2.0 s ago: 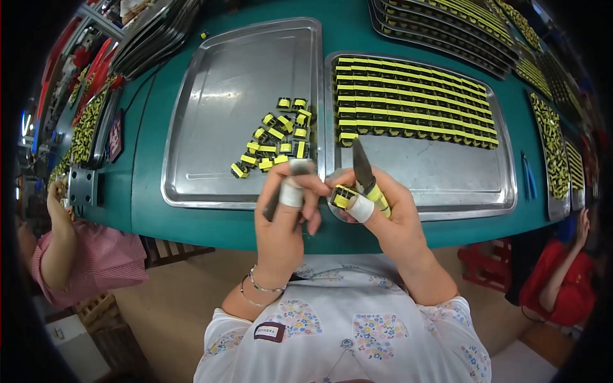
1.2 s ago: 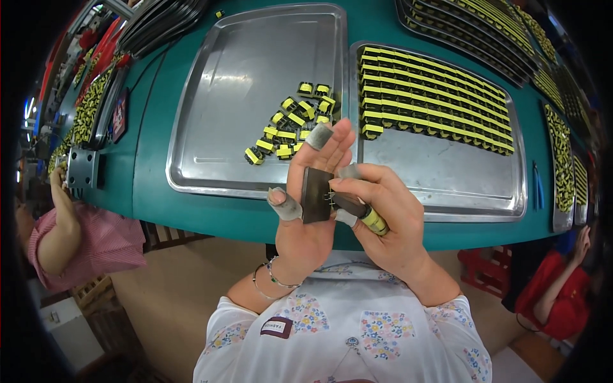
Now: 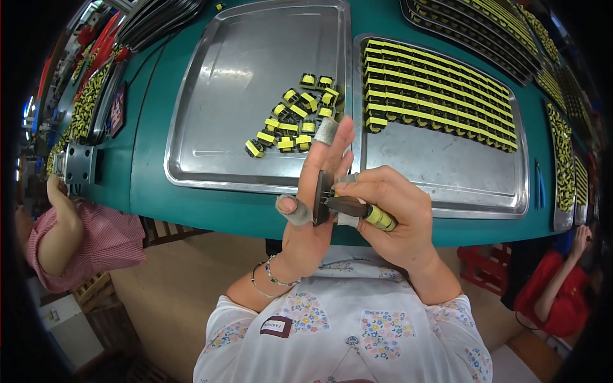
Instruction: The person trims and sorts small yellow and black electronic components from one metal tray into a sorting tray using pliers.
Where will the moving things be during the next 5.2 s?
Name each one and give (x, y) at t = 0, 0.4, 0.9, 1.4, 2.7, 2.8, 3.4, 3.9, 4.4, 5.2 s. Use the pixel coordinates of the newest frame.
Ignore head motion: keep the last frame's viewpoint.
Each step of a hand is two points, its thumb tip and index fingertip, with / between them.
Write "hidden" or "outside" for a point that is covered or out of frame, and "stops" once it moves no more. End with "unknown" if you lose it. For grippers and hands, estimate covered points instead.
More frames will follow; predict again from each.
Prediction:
pliers with yellow-taped handles: (364, 211) (359, 209) (356, 213) (367, 225) (398, 127) (394, 128) (413, 134) (384, 196) (379, 196) (376, 193)
dark square metal plate: (322, 197) (322, 198) (324, 202) (323, 201) (227, 169) (220, 173) (273, 186) (301, 186) (302, 195) (303, 195)
yellow and black component: (334, 196) (332, 199) (333, 198) (337, 205) (395, 130) stops
yellow and black component: (255, 148) (255, 148) (255, 148) (255, 148) (242, 149) (237, 156) (313, 171) (343, 176) (345, 183) (345, 181)
left hand: (269, 202)/(321, 121) (271, 207)/(326, 129) (276, 216)/(309, 120) (276, 183)/(341, 130) (245, 157)/(229, 133) (241, 157)/(226, 137) (295, 176)/(312, 142) (342, 188)/(337, 157) (353, 200)/(331, 171) (346, 197)/(327, 169)
right hand: (357, 216)/(342, 188) (356, 215)/(339, 189) (356, 217)/(340, 193) (362, 218)/(343, 195) (409, 139)/(405, 120) (406, 137)/(402, 119) (416, 148)/(419, 130) (384, 210)/(391, 187) (389, 208)/(393, 196) (382, 207)/(390, 198)

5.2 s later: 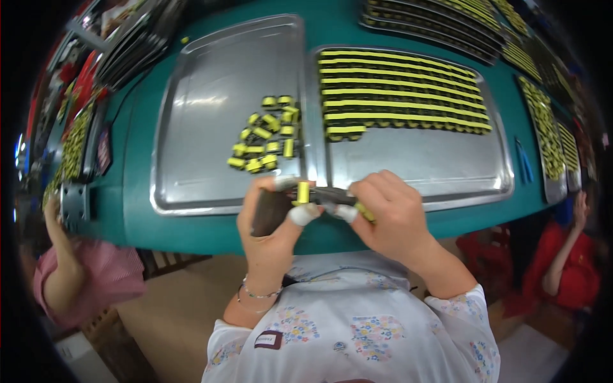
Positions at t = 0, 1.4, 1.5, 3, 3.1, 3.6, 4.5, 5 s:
pliers with yellow-taped handles: (343, 198) (343, 200) (342, 203) (372, 194) (371, 195) (376, 199) (348, 215) (336, 240)
dark square metal plate: (270, 212) (294, 201) (293, 201) hidden hidden hidden (308, 204) hidden
yellow and black component: (304, 192) (316, 200) (315, 200) hidden hidden hidden (324, 198) (334, 195)
left hand: (311, 207)/(289, 183) (233, 206)/(290, 136) (234, 208)/(289, 136) (308, 204)/(321, 141) (320, 196)/(318, 139) (329, 204)/(320, 142) (267, 225)/(307, 140) (304, 204)/(326, 163)
right hand: (351, 211)/(356, 200) (325, 213)/(320, 186) (326, 215)/(319, 187) (350, 203)/(350, 188) (350, 200)/(350, 188) (351, 204)/(352, 186) (337, 222)/(328, 198) (343, 225)/(316, 216)

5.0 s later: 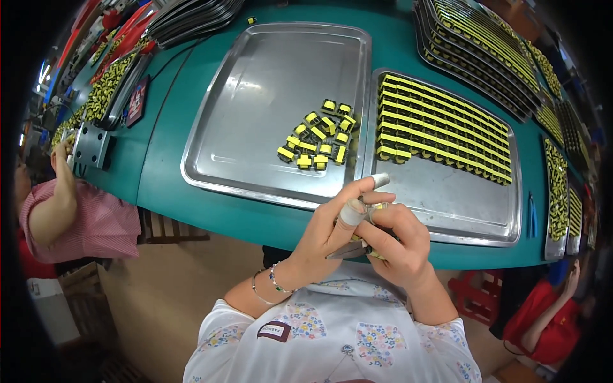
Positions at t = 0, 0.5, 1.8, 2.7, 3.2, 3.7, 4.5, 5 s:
pliers with yellow-taped handles: (364, 250) (453, 178) (390, 226) (433, 176) (423, 157) (424, 156) (381, 207) (381, 210)
dark square metal plate: hidden hidden (314, 195) (291, 186) (287, 188) (295, 184) (318, 195) (319, 199)
yellow and black component: (376, 208) (434, 174) (417, 160) stops
yellow and black component: (321, 162) (322, 160) (353, 194) (330, 172) (325, 174) (331, 178) (355, 186) (356, 189)
left hand: (355, 209)/(375, 177) (306, 181)/(321, 161) (346, 201)/(352, 171) (311, 167)/(332, 153) (303, 170)/(330, 154) (303, 174)/(330, 156) (353, 198)/(350, 167) unknown
right hand: (371, 238)/(356, 222) (437, 191)/(440, 166) (387, 234)/(392, 214) (433, 188)/(435, 170) (431, 168)/(430, 153) (433, 167)/(432, 151) (384, 221)/(391, 202) (390, 223)/(396, 211)

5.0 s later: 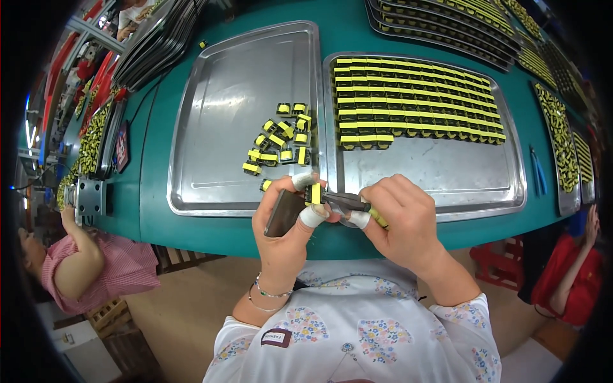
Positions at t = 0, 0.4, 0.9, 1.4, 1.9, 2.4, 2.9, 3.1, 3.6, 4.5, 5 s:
pliers with yellow-taped handles: (355, 204) (355, 200) (376, 189) (361, 185) (362, 205) (366, 210) (369, 204) (367, 204) (362, 205) (361, 192) (367, 191)
dark square metal plate: (280, 209) (281, 212) (277, 207) (292, 213) (284, 213) (290, 219) (289, 216) (286, 215) (287, 218) (290, 215) (295, 215)
yellow and black component: (313, 192) (314, 194) (315, 190) (332, 201) (322, 198) (329, 204) (326, 198) (323, 197) (321, 197) (331, 201) (338, 207)
right hand: (369, 215)/(370, 202) (366, 214)/(366, 198) (363, 205)/(369, 190) (344, 209)/(333, 188) (375, 216)/(362, 191) (378, 217)/(365, 195) (375, 216)/(370, 190) (371, 214)/(371, 191) (379, 215)/(368, 193) (349, 212)/(340, 185) (350, 215)/(335, 194)

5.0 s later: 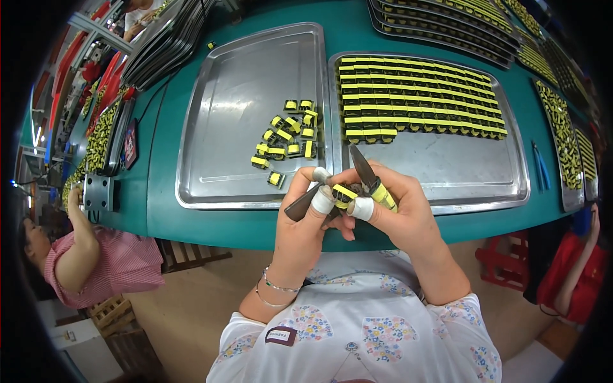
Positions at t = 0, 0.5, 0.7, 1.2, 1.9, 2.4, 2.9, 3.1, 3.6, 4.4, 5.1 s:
pliers with yellow-taped handles: (371, 180) (364, 194) (349, 204) (347, 206) (345, 214) (354, 210) (353, 226) (348, 244) (344, 255) (408, 135) (378, 192)
dark square metal plate: (301, 204) (289, 199) (294, 203) (299, 205) (305, 209) (311, 211) (312, 213) (324, 213) (290, 207) (250, 199) (302, 187)
yellow and black component: (343, 196) (331, 198) (319, 202) (320, 204) (321, 209) (325, 211) (327, 217) (328, 222) (333, 235) (408, 139) (404, 136)
yellow and black component: (276, 179) (276, 179) (276, 179) (276, 179) (276, 179) (276, 179) (276, 179) (276, 179) (276, 179) (270, 173) (335, 172)
left hand: (327, 188)/(330, 180) (224, 196)/(282, 143) (223, 203)/(289, 136) unknown
right hand: (354, 202)/(340, 184) (333, 211)/(331, 182) (333, 214)/(324, 187) (347, 217)/(323, 192) (347, 219)/(328, 199) (345, 219)/(337, 202) (354, 230)/(331, 209) (359, 231)/(331, 221) (359, 238)/(336, 224) (418, 147)/(413, 129) (384, 204)/(382, 182)

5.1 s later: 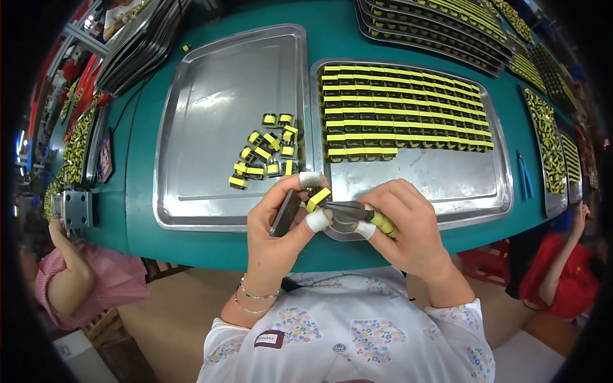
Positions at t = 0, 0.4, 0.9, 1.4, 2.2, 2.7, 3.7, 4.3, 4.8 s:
pliers with yellow-taped handles: (362, 214) (362, 209) (356, 212) (358, 211) (359, 212) (380, 202) (370, 204) (350, 223) (347, 223)
dark square metal plate: (284, 214) (283, 214) (281, 224) (282, 227) (285, 226) (287, 221) (269, 209) (294, 220) (304, 223)
yellow and black component: (319, 198) (318, 196) (317, 204) (320, 206) (322, 211) (326, 208) (342, 212) (319, 218) (317, 222)
left hand: (327, 211)/(315, 175) (326, 213)/(310, 176) (328, 220)/(309, 187) (332, 222)/(311, 190) (332, 226)/(311, 195) (325, 219)/(316, 187) (226, 201)/(275, 163) (229, 222)/(298, 146) (248, 238)/(299, 152)
right hand: (368, 225)/(367, 204) (366, 221)/(369, 200) (364, 222)/(366, 205) (365, 224)/(367, 205) (360, 223)/(369, 208) (362, 218)/(367, 202) (340, 228)/(338, 199) (326, 229)/(324, 204) (338, 229)/(330, 212)

